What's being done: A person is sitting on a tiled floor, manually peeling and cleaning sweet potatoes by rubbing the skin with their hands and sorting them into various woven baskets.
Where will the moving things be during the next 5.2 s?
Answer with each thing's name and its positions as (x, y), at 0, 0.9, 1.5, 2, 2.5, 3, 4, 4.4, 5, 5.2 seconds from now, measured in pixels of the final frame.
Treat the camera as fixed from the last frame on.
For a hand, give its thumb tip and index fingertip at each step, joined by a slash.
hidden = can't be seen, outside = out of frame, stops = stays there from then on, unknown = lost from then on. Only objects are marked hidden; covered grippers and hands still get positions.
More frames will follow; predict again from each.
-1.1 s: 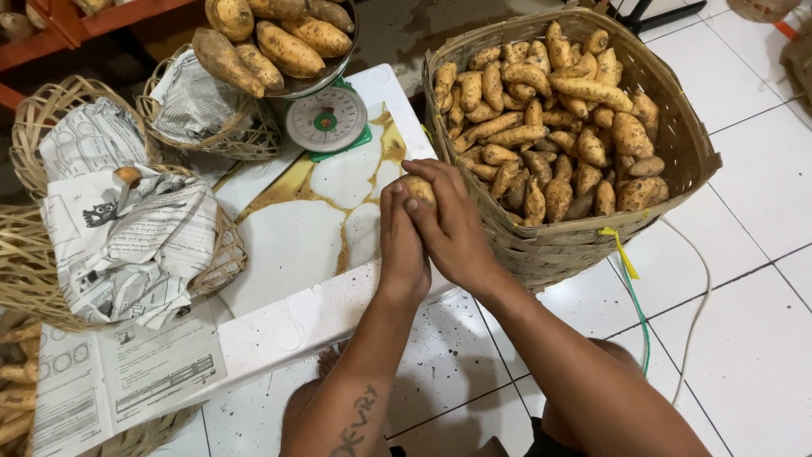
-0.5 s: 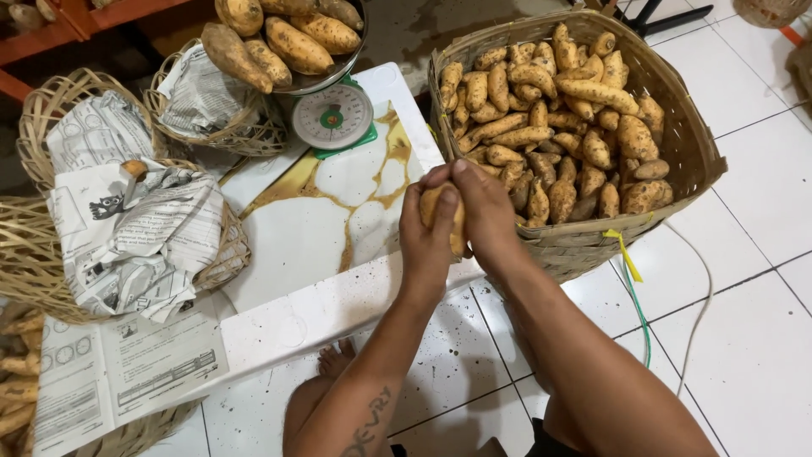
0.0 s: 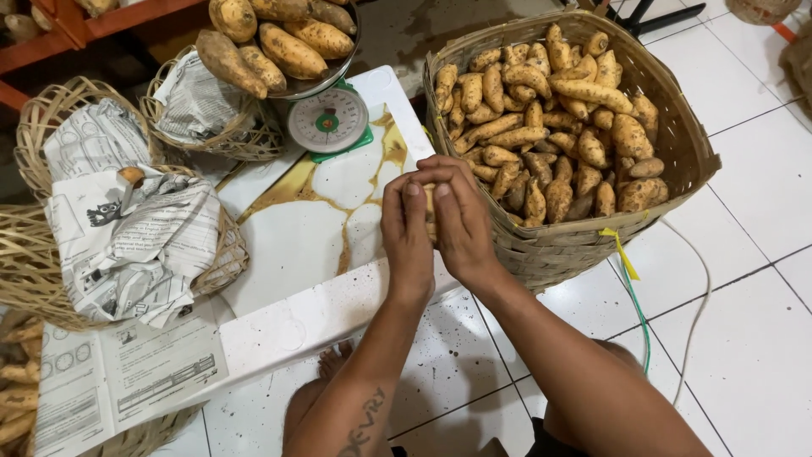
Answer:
plump yellow-brown sweet potato: (430, 209) (414, 206) (464, 235) (413, 199) (418, 208) (450, 231) (424, 219) (438, 204) (420, 214) (443, 225)
left hand: (414, 187)/(424, 178) (399, 186)/(414, 188) (463, 216)/(471, 211) (386, 178)/(408, 184) (407, 190)/(429, 191) (436, 201)/(456, 207) (379, 182)/(414, 192) (440, 191)/(425, 184) (409, 196)/(428, 185) (430, 206)/(445, 196)
right hand: (442, 181)/(410, 172) (410, 219)/(406, 168) (466, 157)/(442, 171) (384, 242)/(397, 180) (414, 222)/(416, 171) (449, 163)/(410, 169) (432, 189)/(413, 178) (464, 160)/(431, 169) (422, 198)/(414, 147) (447, 175)/(408, 171)

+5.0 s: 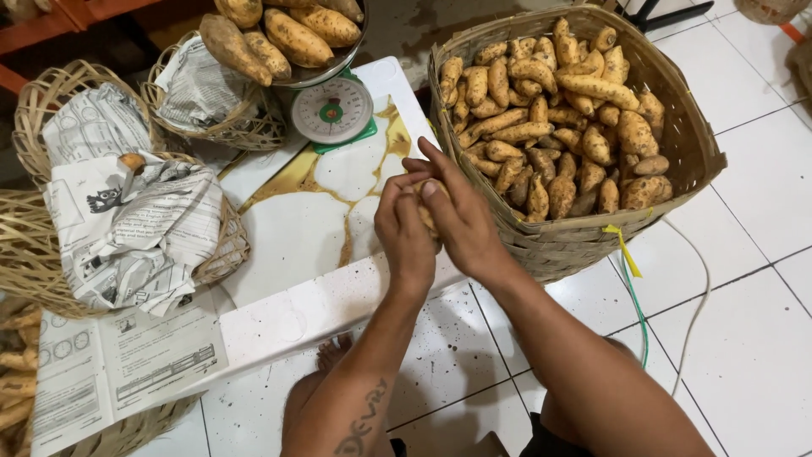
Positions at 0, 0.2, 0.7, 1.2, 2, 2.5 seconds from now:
plump yellow-brown sweet potato: (424, 207) (447, 219) (421, 194) (422, 198) (431, 226) hidden
left hand: (413, 189)/(432, 178) (434, 199)/(449, 189) (403, 184)/(417, 177) (409, 189)/(430, 186) (408, 181)/(439, 188) (419, 188)/(436, 189)
right hand: (427, 190)/(419, 140) (451, 168)/(412, 164) (426, 206)/(422, 155) (423, 209)/(421, 164) (444, 178)/(421, 157) (437, 180)/(418, 174)

